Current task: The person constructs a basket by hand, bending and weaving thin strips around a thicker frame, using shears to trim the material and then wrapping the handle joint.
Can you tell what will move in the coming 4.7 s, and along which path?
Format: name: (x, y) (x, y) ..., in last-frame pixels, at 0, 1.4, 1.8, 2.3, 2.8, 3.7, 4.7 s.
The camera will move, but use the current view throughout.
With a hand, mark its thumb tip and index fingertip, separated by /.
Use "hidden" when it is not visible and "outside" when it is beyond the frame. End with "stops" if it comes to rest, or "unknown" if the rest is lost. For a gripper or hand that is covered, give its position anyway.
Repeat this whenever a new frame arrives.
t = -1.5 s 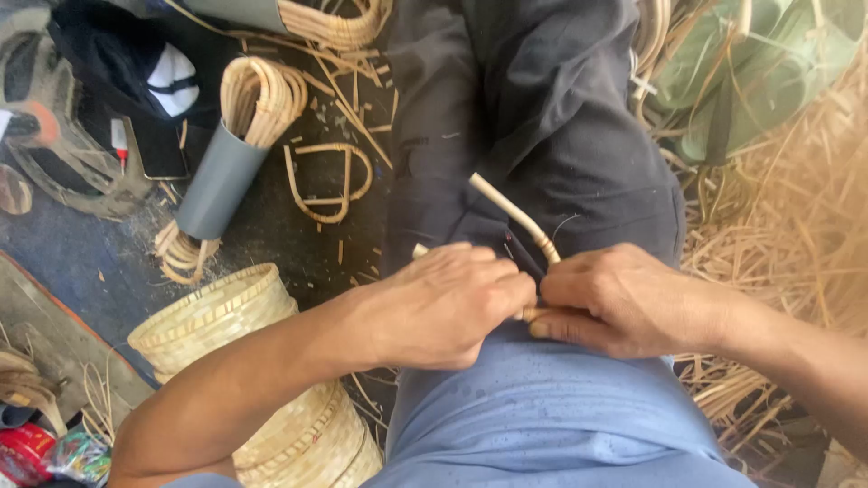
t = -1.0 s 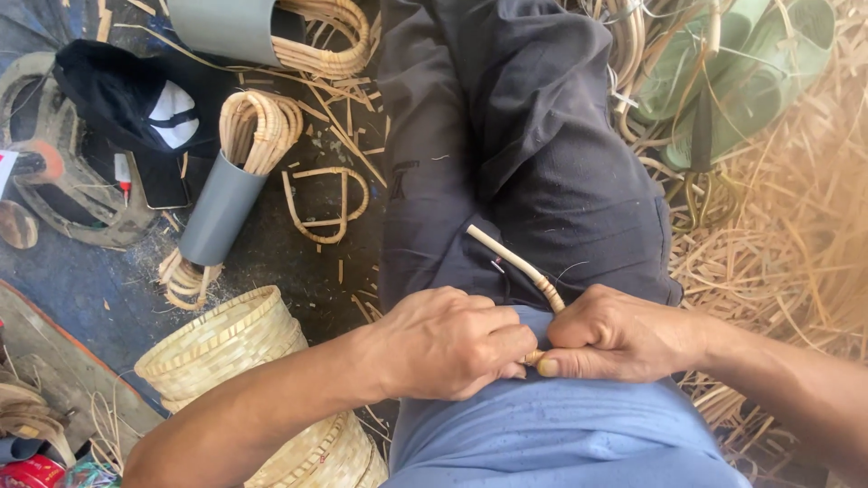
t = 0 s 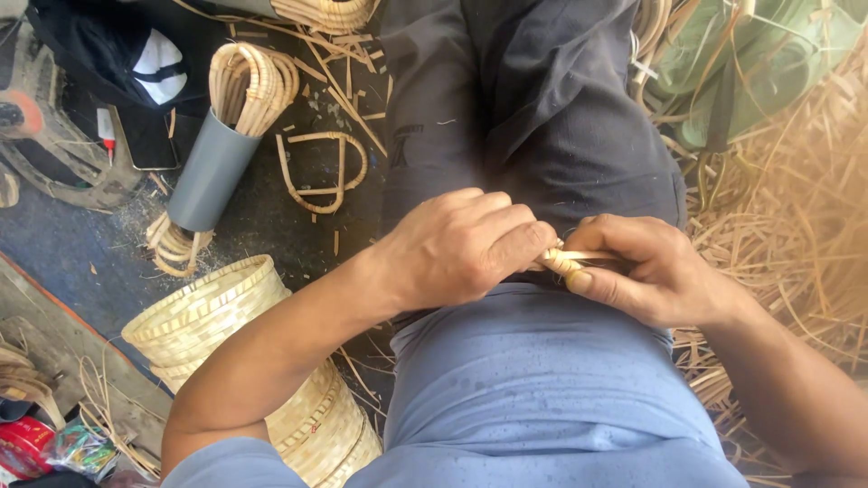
U-shaped rattan handle with finished wrapping: (563, 260) (575, 232) (569, 225) (551, 220) (473, 218) (467, 238) (483, 130)
shears with yellow-green handles: (713, 156) (713, 156) (713, 156) (713, 156) (713, 156) (713, 156) (736, 145)
left hand: (533, 253)/(543, 237) (544, 236)/(514, 187) (563, 263)/(552, 226) (536, 243)/(532, 217) (433, 151)/(460, 163) (429, 200)/(447, 202) (396, 179)/(386, 138)
right hand: (575, 281)/(570, 263) (590, 269)/(567, 252) (602, 263)/(548, 214) (559, 257)/(548, 244) (459, 227)/(477, 226) (465, 247)/(490, 249) (695, 194)/(736, 180)

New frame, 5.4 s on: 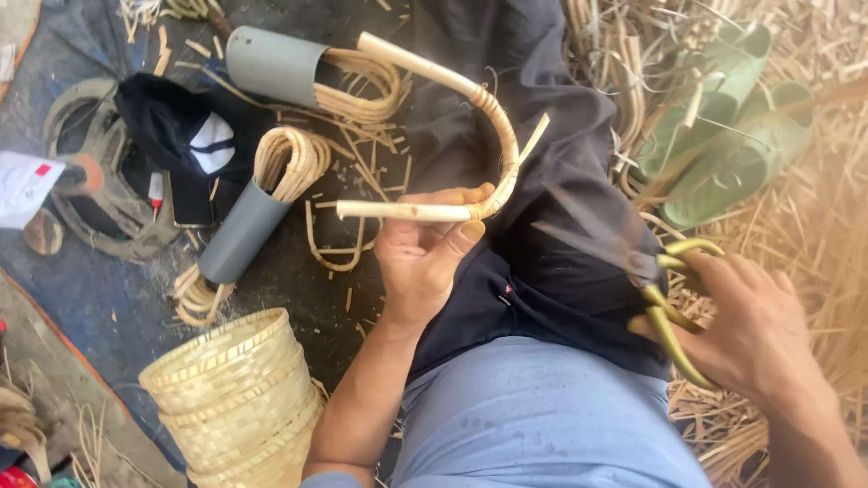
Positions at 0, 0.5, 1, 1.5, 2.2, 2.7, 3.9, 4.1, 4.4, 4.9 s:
U-shaped rattan handle with finished wrapping: (507, 156) (472, 144) (509, 156) (516, 162) (351, 211) (456, 200) (411, 231) (403, 210) (447, 200) (453, 176)
shears with yellow-green handles: (646, 271) (859, 292) (595, 277) (578, 274) hidden hidden hidden hidden hidden hidden
short wide grey pipe holding rattan handles: (301, 72) (301, 72) (301, 72) (301, 72) (301, 72) (301, 72) (301, 72) (301, 72) (301, 72) (270, 72)
left hand: (478, 225)/(462, 198) (444, 208)/(433, 188) (477, 227)/(473, 199) (482, 237)/(477, 207) (316, 259)/(308, 246) (433, 228)/(423, 218) (263, 184)/(328, 83) (326, 168)/(322, 87) (369, 209)/(332, 94) (225, 102)/(223, 61)
right hand: (636, 323)/(680, 258) (723, 362)/(765, 329) (586, 345)/(629, 282) (569, 324)/(625, 296) (711, 296)/(753, 278) (593, 237)/(644, 170) (428, 138)/(398, 226) (391, 241)/(406, 108) (413, 245)/(417, 123) (415, 223)/(438, 104)

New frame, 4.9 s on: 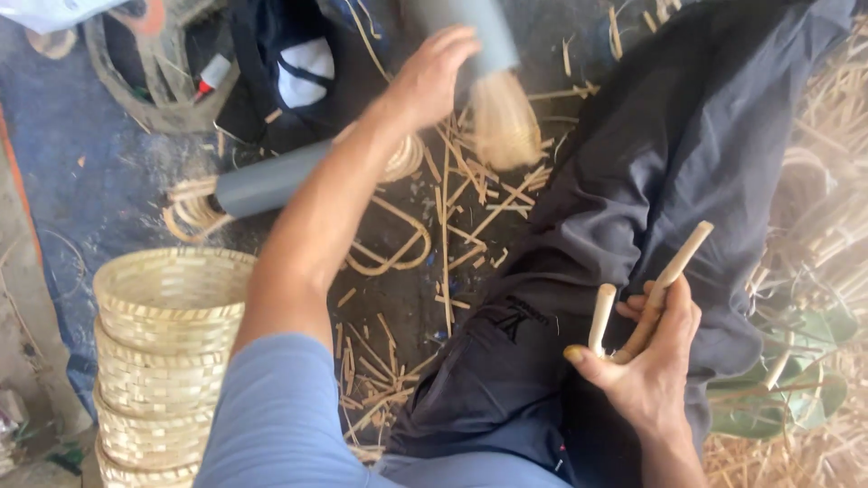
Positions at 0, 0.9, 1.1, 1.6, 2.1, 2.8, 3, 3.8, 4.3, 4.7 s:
U-shaped rattan handle with finished wrapping: (635, 342) (574, 116) (557, 104) (544, 103) (578, 126) (578, 126) (578, 126) hidden hidden hidden
short wide grey pipe holding rattan handles: (481, 61) (485, 56) (478, 53) (482, 49) (502, 50) (694, 254) stops
long thin binding strip: hidden hidden hidden hidden hidden hidden hidden (647, 420) outside (631, 447)
left hand: (448, 76)/(482, 46) (476, 104)/(517, 24) (472, 106)/(512, 24) (474, 110)/(519, 27) (506, 127)/(564, 48) (511, 219)/(509, 179) (539, 308)/(540, 282) (692, 423)/(735, 407) outside (483, 264)/(524, 263)
right hand: (565, 349)/(672, 273) (558, 151)/(608, 66) (544, 145)/(585, 66) (520, 146)/(575, 54) (754, 352)/(791, 351) (782, 425)/(783, 424) (837, 446)/(855, 436) outside outside outside

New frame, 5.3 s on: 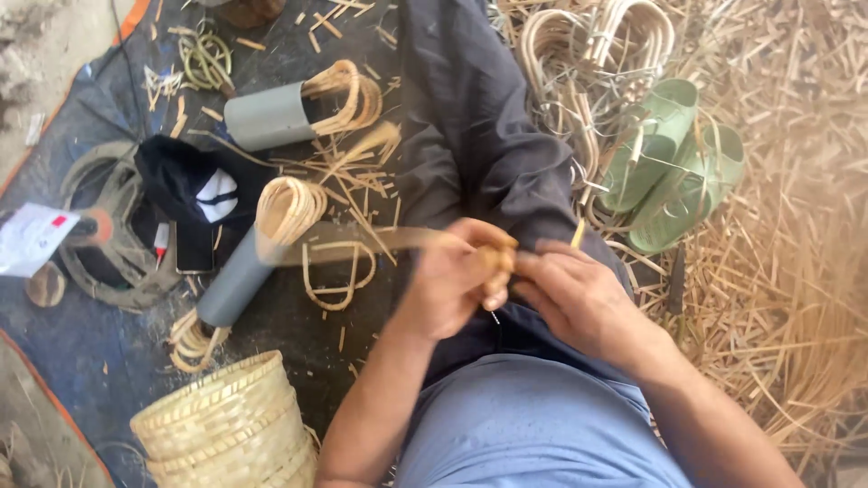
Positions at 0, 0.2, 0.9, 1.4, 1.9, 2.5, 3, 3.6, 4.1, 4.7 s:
long thin binding strip: (509, 255) (462, 242) (483, 293) (501, 254) (470, 250) (475, 284) (469, 290) (595, 230) (585, 191) (550, 208)
bare pale U-shaped rattan handle: hidden hidden (606, 136) (497, 179) (399, 216) (409, 230) (408, 225) (400, 236) (437, 207) (476, 220)
spare bent rattan piece: hidden hidden hidden (623, 196) (592, 105) stops
left hand: (473, 256)/(491, 246) (377, 215)/(390, 206) (446, 260)/(463, 264) (473, 209)/(483, 193) (410, 221)/(420, 212) (412, 234)/(430, 235) (422, 235)/(424, 227) (435, 253)/(417, 225) (456, 215)/(454, 204) (479, 226)/(465, 195)
right hand: (521, 297)/(520, 249) (580, 280)/(578, 269) (630, 141)/(623, 140) (591, 221)/(588, 199) (677, 169)/(699, 144) (506, 284)/(494, 274) (485, 309)/(476, 286) (613, 245)/(610, 229) (606, 201)/(603, 185) (579, 212)/(555, 200)

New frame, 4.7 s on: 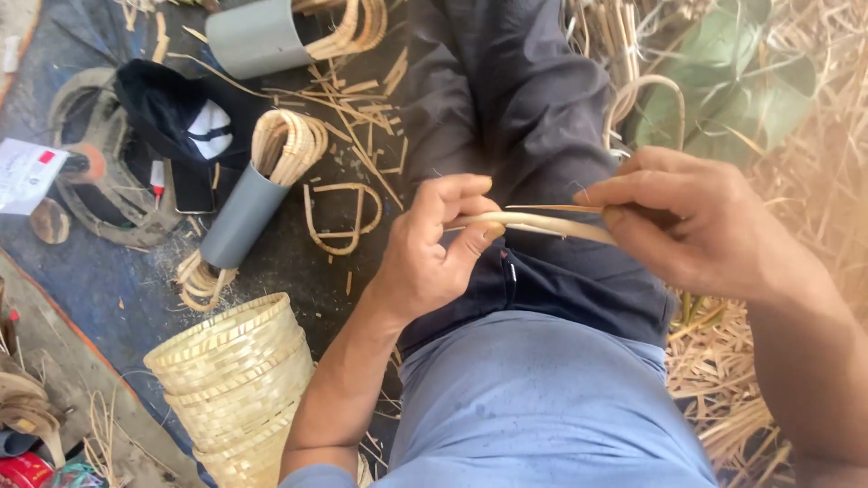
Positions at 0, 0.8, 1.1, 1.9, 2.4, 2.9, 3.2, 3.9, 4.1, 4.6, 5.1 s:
long thin binding strip: (583, 209) (566, 213) (560, 215) (588, 203) (513, 248) (544, 335) (547, 329) (565, 218) (589, 173) (591, 257) (648, 242)
bare pale U-shaped rattan handle: (495, 220) (509, 222) (510, 221) (504, 191) (504, 181) (503, 189) (507, 197) (517, 209) (521, 210) (517, 199) (526, 210)
left hand: (498, 226)/(485, 190) (508, 227)/(507, 205) (510, 230)/(508, 205) (491, 201)/(484, 186) (488, 192)/(484, 180) (495, 199)/(492, 190) (499, 205)/(498, 194) (523, 221)/(515, 212) (525, 223)/(520, 209) (506, 205)/(509, 195) (515, 218)/(518, 207)
right hand: (617, 217)/(591, 200) (595, 221)/(566, 207) (590, 223)/(558, 210) (587, 217)/(582, 195) (524, 260)/(519, 255) (544, 259)/(531, 244) (520, 247)/(500, 218) (526, 197)/(527, 186) (511, 193)/(536, 211) (733, 210)/(702, 176) (528, 258)/(524, 242)

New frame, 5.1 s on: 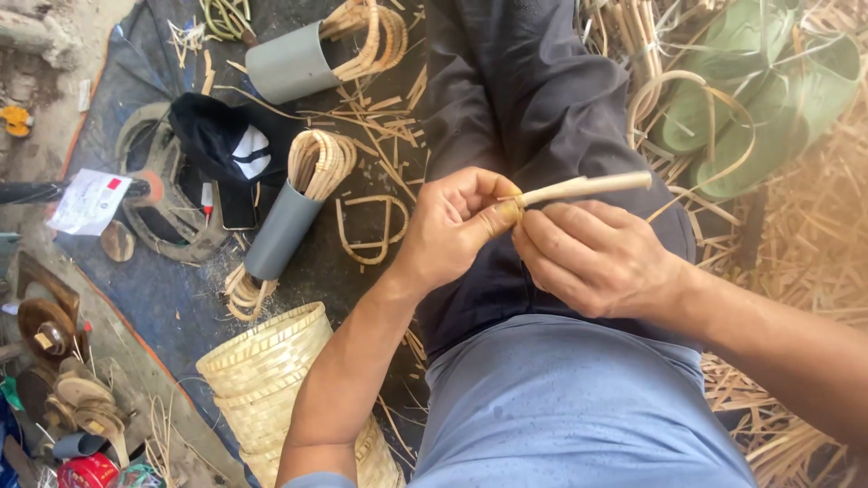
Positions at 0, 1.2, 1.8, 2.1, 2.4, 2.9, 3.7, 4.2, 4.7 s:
long thin binding strip: (651, 217) (549, 276) (541, 235) (548, 223) (556, 213) (564, 193) (641, 206) (586, 176) (654, 191)
left hand: (515, 207)/(518, 196) (510, 215)/(509, 204) (516, 215)/(505, 210) (526, 219)/(513, 220) (525, 217)/(520, 197) (507, 194)/(503, 182) (510, 197)/(513, 187) (500, 196)/(503, 187) (510, 206)/(518, 198)
right hand: (527, 245)/(519, 228) (528, 227)/(516, 211) (517, 189)/(522, 175) (525, 182)/(529, 184) (516, 190)/(519, 205) (651, 212)/(612, 169) (537, 222)/(543, 205) (542, 247)/(518, 221) (524, 236)/(514, 220)

